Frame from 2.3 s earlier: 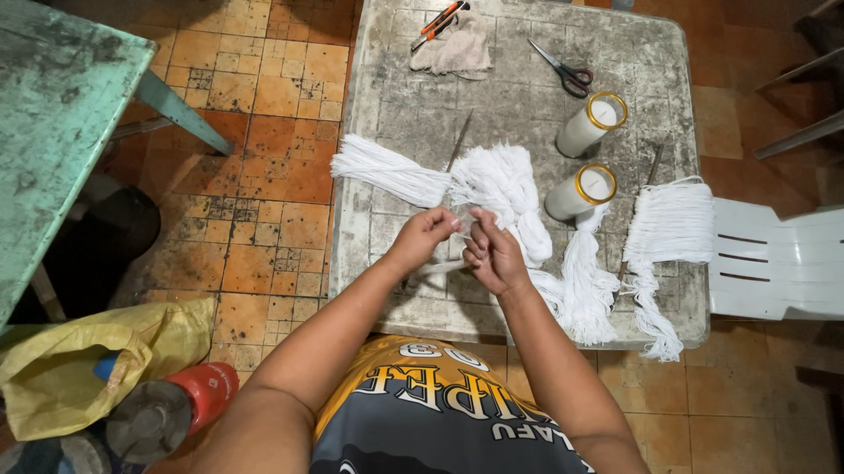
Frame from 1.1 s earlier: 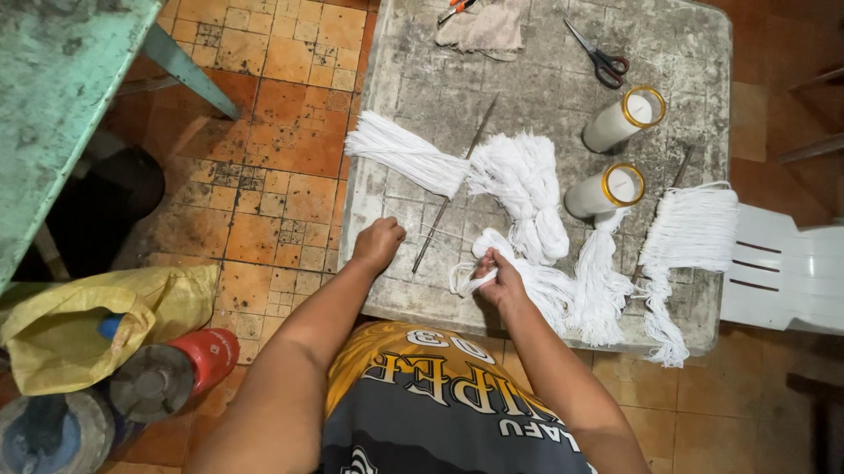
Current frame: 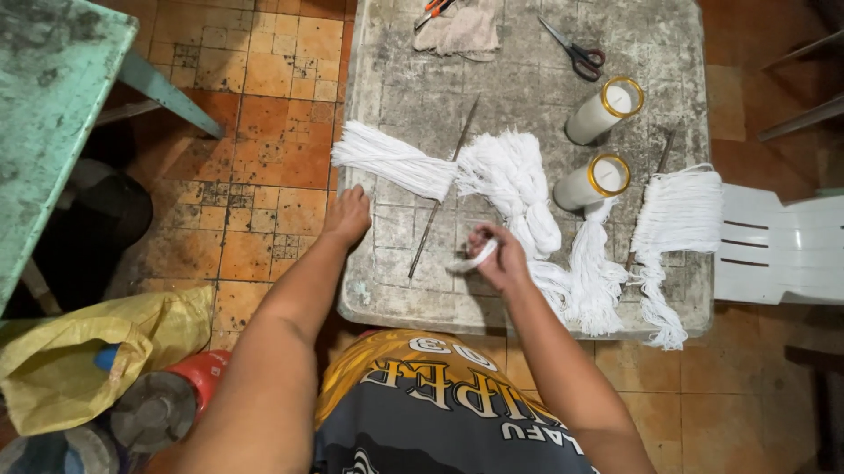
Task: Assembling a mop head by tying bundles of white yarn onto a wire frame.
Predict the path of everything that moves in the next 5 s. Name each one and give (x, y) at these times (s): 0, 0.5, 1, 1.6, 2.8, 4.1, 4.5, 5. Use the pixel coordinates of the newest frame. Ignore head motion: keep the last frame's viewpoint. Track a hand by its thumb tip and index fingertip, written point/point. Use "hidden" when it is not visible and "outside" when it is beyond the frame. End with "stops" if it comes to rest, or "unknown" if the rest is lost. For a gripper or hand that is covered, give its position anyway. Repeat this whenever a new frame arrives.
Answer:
thin bunch of white yarn strands: (480, 257) (493, 238) (522, 250) (486, 284) (548, 241) (563, 261) (520, 284) (519, 286)
small knotted white yarn bundle: (546, 282) (546, 282) (546, 282) (546, 282) (546, 282) (512, 273) (531, 277) (524, 280)
left hand: (367, 208)/(363, 208) (420, 202)/(430, 191) (499, 240)/(498, 230) (507, 226)/(504, 218) (517, 234)/(516, 223) (476, 254)/(477, 253) (476, 257)/(476, 256) (407, 181)/(397, 180)
right hand: (486, 224)/(478, 227) (471, 234)/(476, 230) (501, 238)/(504, 237) (506, 233)/(506, 232) (549, 224)/(540, 230) (534, 262)/(548, 247) (498, 303)/(513, 270) (496, 306)/(512, 271)

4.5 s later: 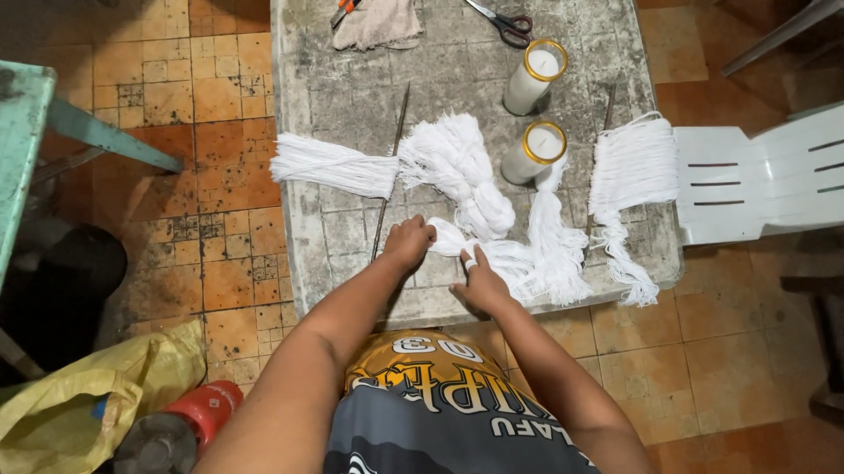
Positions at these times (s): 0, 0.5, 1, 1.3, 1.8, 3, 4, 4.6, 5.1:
thin bunch of white yarn strands: (470, 266) (467, 268) (393, 246) (365, 277) (403, 284) (402, 279) (402, 278) (388, 268) (405, 266)
left hand: (425, 246)/(426, 245) (328, 184)/(317, 185) (327, 217)/(321, 218) (336, 230)/(329, 225) (286, 220)/(285, 204) (289, 238)/(293, 236) (337, 235)/(334, 236) (302, 224)/(300, 227) (285, 208)/(285, 199)
right hand: (449, 289)/(462, 253) (446, 293)/(459, 255) (371, 252)/(370, 233) (359, 248)/(362, 248) (429, 256)/(426, 256) (431, 245)/(429, 244) (429, 239)/(427, 239) (396, 227)/(398, 229) (418, 230)/(412, 229)

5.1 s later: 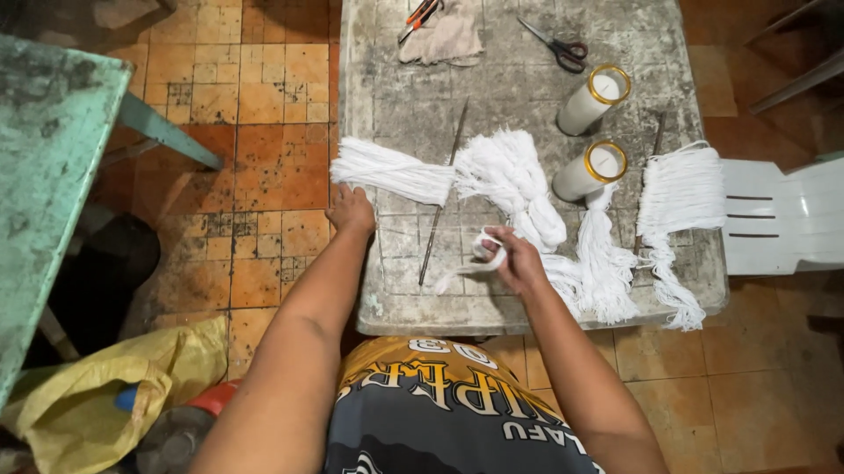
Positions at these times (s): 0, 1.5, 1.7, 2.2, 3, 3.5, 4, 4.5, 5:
thin bunch of white yarn strands: (480, 266) (475, 276) (515, 229) (531, 223) (526, 223) (599, 220) (594, 236) (519, 271) (514, 275)
small knotted white yarn bundle: (555, 274) (555, 274) (555, 274) (555, 274) (555, 274) (537, 266) (534, 264) (551, 265) (553, 268)
left hand: (361, 203)/(359, 195) (497, 227)/(497, 219) (488, 211)/(483, 206) (499, 212)/(497, 211) (508, 216)/(506, 209) (521, 241)/(524, 239) (484, 247)/(484, 247) (483, 248)/(482, 247) (427, 179)/(421, 181)
right hand: (496, 231)/(489, 230) (485, 225)/(485, 225) (496, 216)/(496, 218) (503, 212)/(510, 207) (537, 216)/(529, 196) (562, 213)/(610, 175) (566, 236)/(572, 227) (501, 288)/(507, 268) (497, 293)/(503, 281)

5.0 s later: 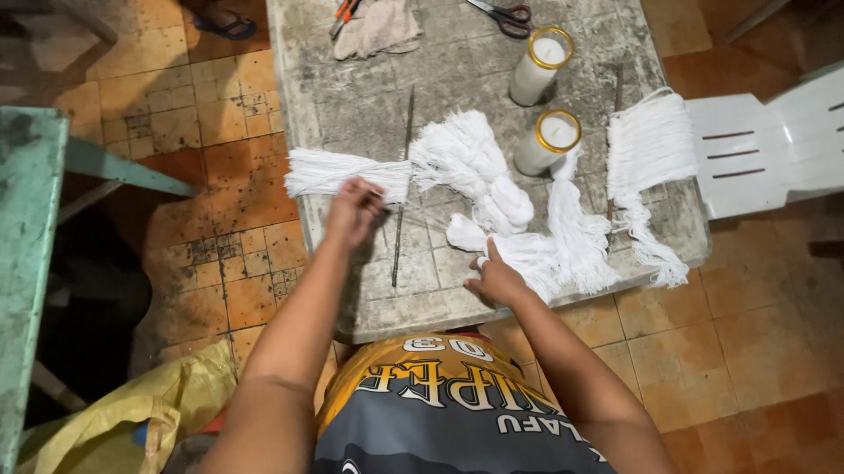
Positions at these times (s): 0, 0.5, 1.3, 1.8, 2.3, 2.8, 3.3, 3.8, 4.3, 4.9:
thin bunch of white yarn strands: (480, 263) (427, 225) (428, 233) (429, 247) (528, 228) (550, 258) (475, 242) (445, 274) (451, 269) (438, 267)
left hand: (369, 183)/(362, 187) (383, 206)/(382, 204) (394, 213)/(392, 211) (401, 216)/(399, 215) (276, 187)/(278, 189) (452, 194)/(446, 188) (452, 253)/(453, 246) (328, 244)/(328, 243) (334, 248)/(334, 247) (329, 231)/(326, 233)
right hand: (464, 286)/(471, 270) (399, 228)/(398, 210) (404, 215)/(404, 215) (407, 219)/(407, 220) (570, 191)/(567, 186) (529, 249)/(525, 257) (456, 237)/(455, 240) (451, 244)/(448, 246) (460, 238)/(457, 239) (437, 231)/(436, 233)

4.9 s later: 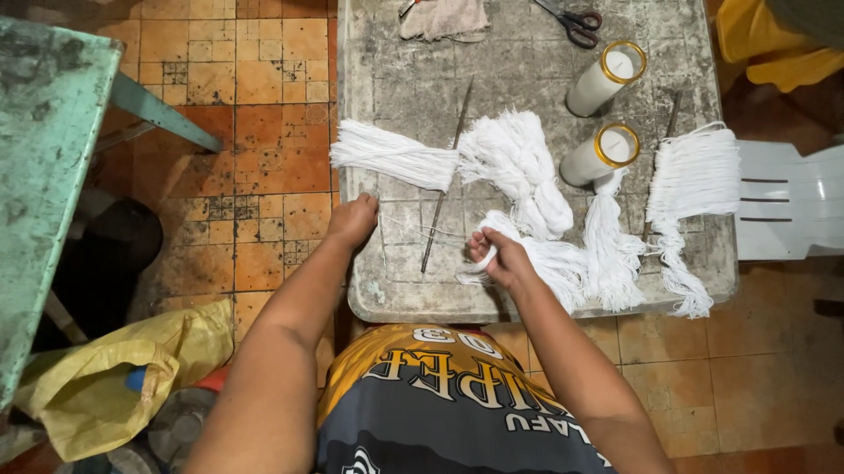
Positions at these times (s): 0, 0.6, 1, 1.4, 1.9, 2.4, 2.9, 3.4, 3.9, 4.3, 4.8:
thin bunch of white yarn strands: (480, 265) (489, 248) (510, 242) (519, 238) (515, 242) (537, 230) (539, 229) (557, 248) (665, 241) (659, 245) (603, 256)
small knotted white yarn bundle: (545, 261) (545, 261) (545, 261) (545, 261) (545, 261) (545, 261) (545, 261) (533, 251) (552, 260) (554, 263) (567, 283)
left hand: (374, 211)/(370, 212) (414, 226)/(415, 225) (492, 238)/(492, 226) (499, 234)/(497, 224) (501, 214)/(497, 208) (508, 219)/(507, 215) (512, 223)/(512, 215) (511, 222)/(510, 217) (530, 214)/(526, 216) (555, 220)/(550, 219) (574, 259)/(569, 254)
right hand: (485, 229)/(483, 231) (461, 257)/(475, 245) (486, 235)/(490, 234) (509, 234)/(500, 233) (509, 220)/(507, 220) (515, 219)/(518, 213) (546, 211)/(536, 211) (595, 211)/(602, 173) (631, 241)/(643, 215) (632, 251)/(629, 229) (580, 272)/(574, 268)

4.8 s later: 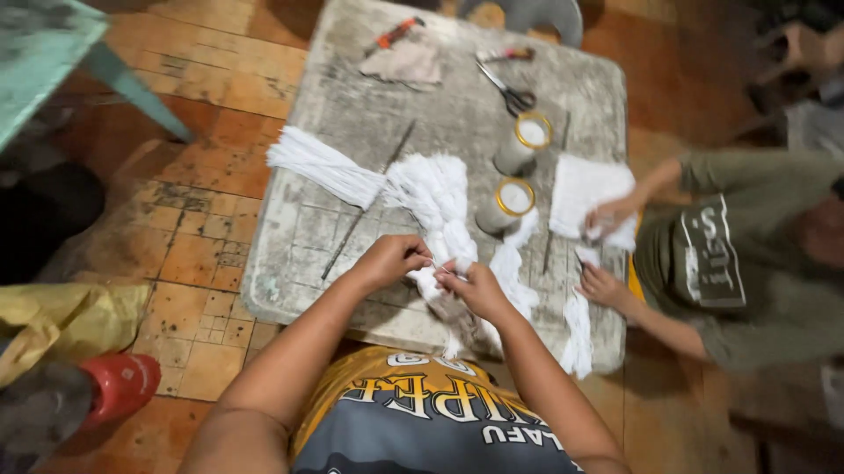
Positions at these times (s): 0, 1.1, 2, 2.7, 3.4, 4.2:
thin bunch of white yarn strands: (460, 269) (480, 398) (561, 463) (657, 363) (650, 352) (628, 352)
left hand: (430, 263)/(429, 260) (461, 418)/(457, 413) outside (644, 399)/(632, 387) (637, 381)/(624, 367) (638, 420)/(628, 413)
right hand: (436, 279)/(434, 275) (475, 418)/(473, 417) outside (649, 386)/(639, 379) (651, 376)/(645, 371) (616, 368)/(610, 367)

